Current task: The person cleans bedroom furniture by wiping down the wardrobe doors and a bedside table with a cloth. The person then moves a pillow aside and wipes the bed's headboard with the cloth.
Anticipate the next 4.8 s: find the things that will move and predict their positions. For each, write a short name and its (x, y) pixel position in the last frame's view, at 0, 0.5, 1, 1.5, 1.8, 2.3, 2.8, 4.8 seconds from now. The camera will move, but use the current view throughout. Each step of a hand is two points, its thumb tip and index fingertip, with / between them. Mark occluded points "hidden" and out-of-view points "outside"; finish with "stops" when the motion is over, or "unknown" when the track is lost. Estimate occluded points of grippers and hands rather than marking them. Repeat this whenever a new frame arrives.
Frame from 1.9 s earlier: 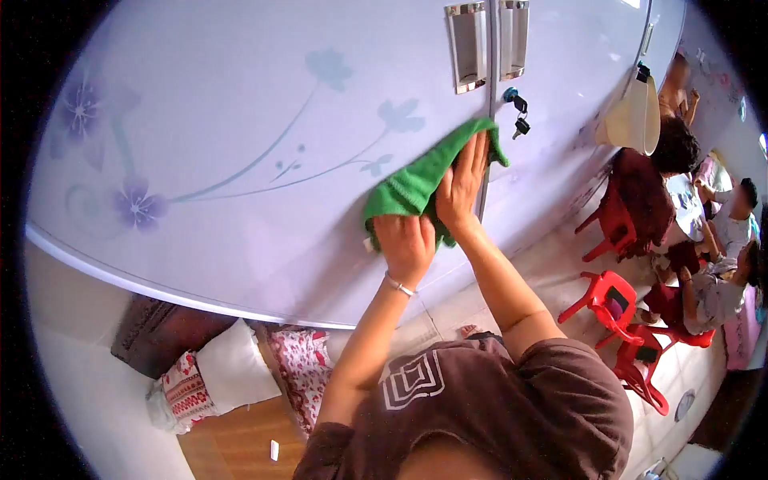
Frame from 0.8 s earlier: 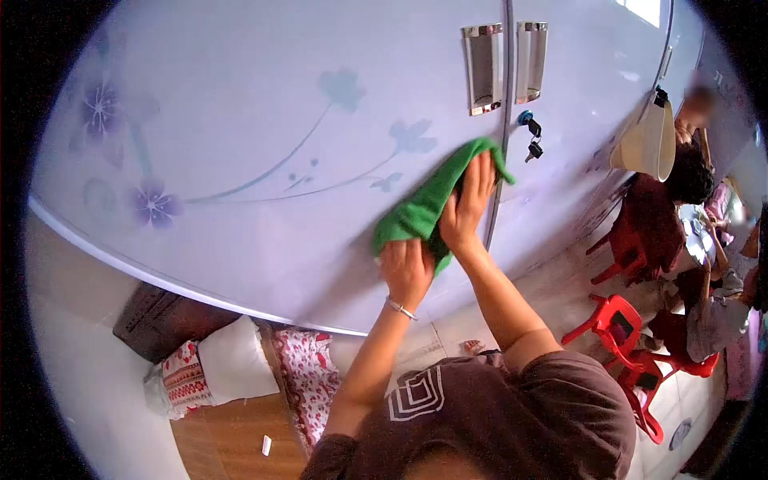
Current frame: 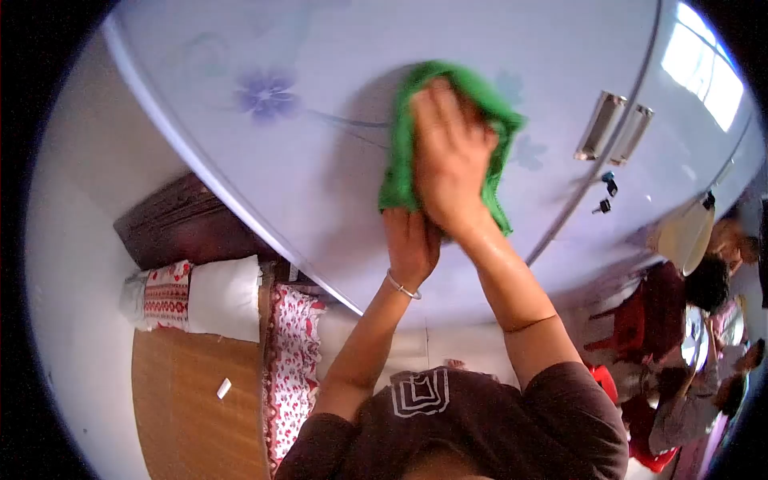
green cleaning cloth: (446, 144) (434, 185) (576, 33) outside (221, 25) (322, 153) hidden hidden
left hand: (436, 224)/(420, 195) (438, 245)/(416, 218) (565, 102)/(568, 45) outside (262, 105)/(211, 71) (337, 172)/(284, 138) unknown
right hand: (420, 146)/(412, 104) (435, 179)/(446, 144) outside unknown

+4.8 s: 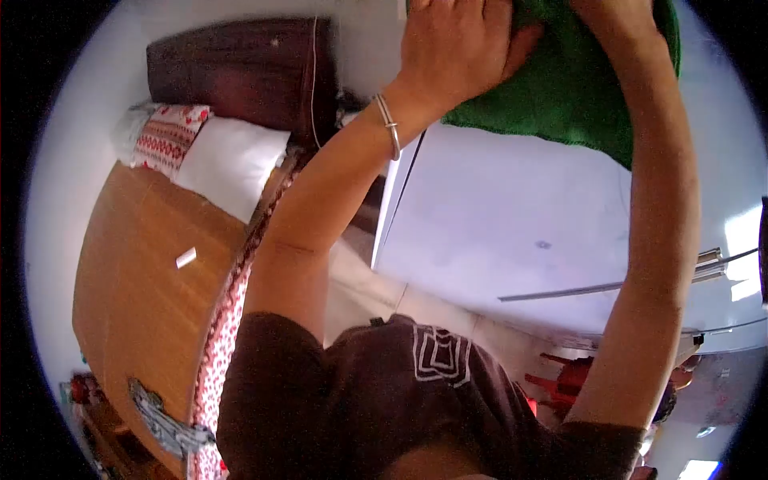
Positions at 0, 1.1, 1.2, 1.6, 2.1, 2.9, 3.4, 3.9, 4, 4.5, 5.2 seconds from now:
green cleaning cloth: hidden (330, 245) (324, 238) (298, 181) (338, 139) (450, 35) hidden hidden hidden hidden hidden

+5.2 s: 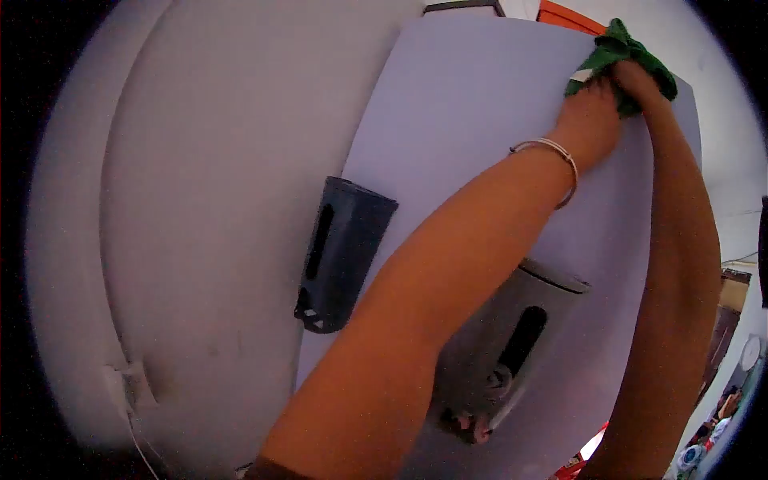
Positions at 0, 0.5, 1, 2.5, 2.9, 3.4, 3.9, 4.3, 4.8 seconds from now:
green cleaning cloth: (619, 62) (400, 82) (509, 61) outside (525, 457) (422, 467) (338, 382) (338, 370) (321, 437)
left hand: (608, 112)/(598, 88) (407, 127)/(398, 116) (524, 104)/(511, 88) outside outside/(504, 465) outside/(428, 467) (351, 418)/(337, 398) (345, 399)/(326, 379) (360, 459)/(344, 451)
right hand: (609, 62)/(607, 56) (387, 80)/(397, 74) (519, 63)/(518, 57) outside (509, 475)/(511, 460) outside/(412, 468) (333, 406)/(333, 394) (336, 390)/(337, 379) (336, 454)/(334, 447)

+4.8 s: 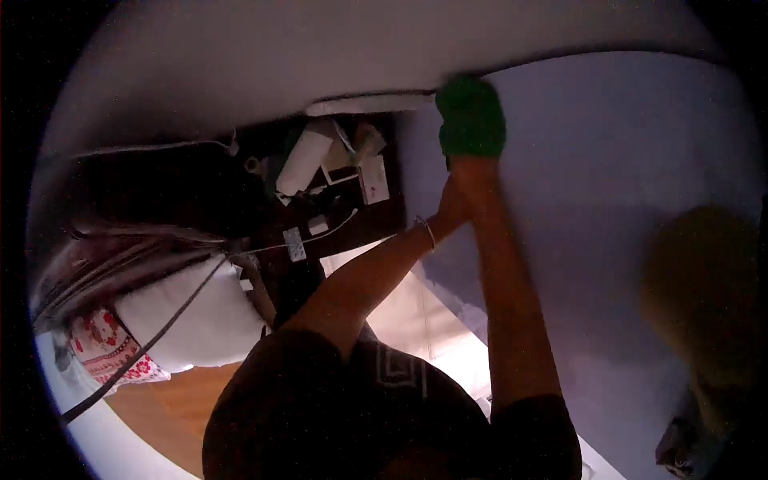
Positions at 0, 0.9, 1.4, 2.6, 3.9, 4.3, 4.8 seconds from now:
green cleaning cloth: (470, 119) (423, 144) (398, 128) (401, 169) (433, 275) (525, 343) (467, 283)
left hand: (491, 187)/(482, 159) (459, 203)/(451, 182) (435, 173)/(428, 157) (436, 217)/(430, 203) unknown
right hand: (469, 156)/(475, 144) (425, 158)/(427, 150) (397, 137)/(398, 130) (400, 175)/(400, 170) (427, 288)/(428, 281) (490, 350)/(497, 344) (452, 301)/(459, 288)

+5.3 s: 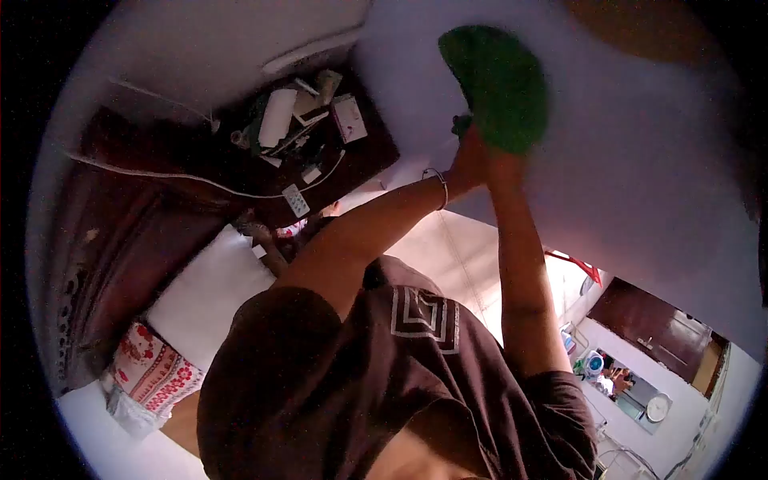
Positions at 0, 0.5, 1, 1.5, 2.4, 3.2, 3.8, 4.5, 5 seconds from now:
green cleaning cloth: (502, 90) (440, 189) (453, 180) (439, 189) (409, 189) (383, 186) (407, 194) (410, 199) (410, 250)
left hand: (517, 146)/(512, 116) (442, 230)/(444, 226) (487, 223)/(482, 208) (451, 207)/(458, 213) (424, 195)/(415, 191) (399, 186)/(395, 183) (422, 199)/(419, 197) (422, 205)/(420, 201) (410, 263)/(405, 258)
right hand: (474, 126)/(478, 98) (432, 192)/(428, 179) (455, 204)/(453, 194) (434, 178)/(433, 171) (409, 192)/(400, 180) (381, 189)/(375, 182) (406, 192)/(405, 189) (406, 198)/(404, 191) (393, 250)/(401, 248)

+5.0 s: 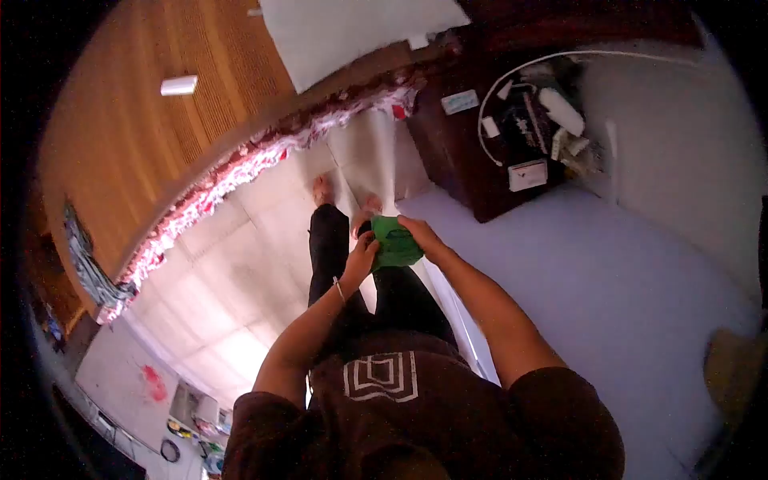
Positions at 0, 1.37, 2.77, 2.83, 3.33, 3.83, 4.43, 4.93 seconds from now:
green cleaning cloth: (394, 241) (443, 203) (514, 106) (497, 114) (443, 112) (492, 100) (465, 94) (450, 46)
white pillow: (354, 30) outside hidden hidden hidden hidden hidden hidden
left hand: (375, 242)/(375, 234) (293, 52)/(291, 61) outside (323, 10)/outside outside (417, 24)/(428, 33) (476, 58)/(466, 61) (438, 39)/(462, 50)
right hand: (398, 218)/(394, 228) (479, 218)/(471, 201) (538, 121)/(522, 110) (524, 126)/(509, 119) (466, 120)/(451, 117) (508, 112)/(494, 105) (478, 137)/(479, 138) (464, 34)/(466, 64)

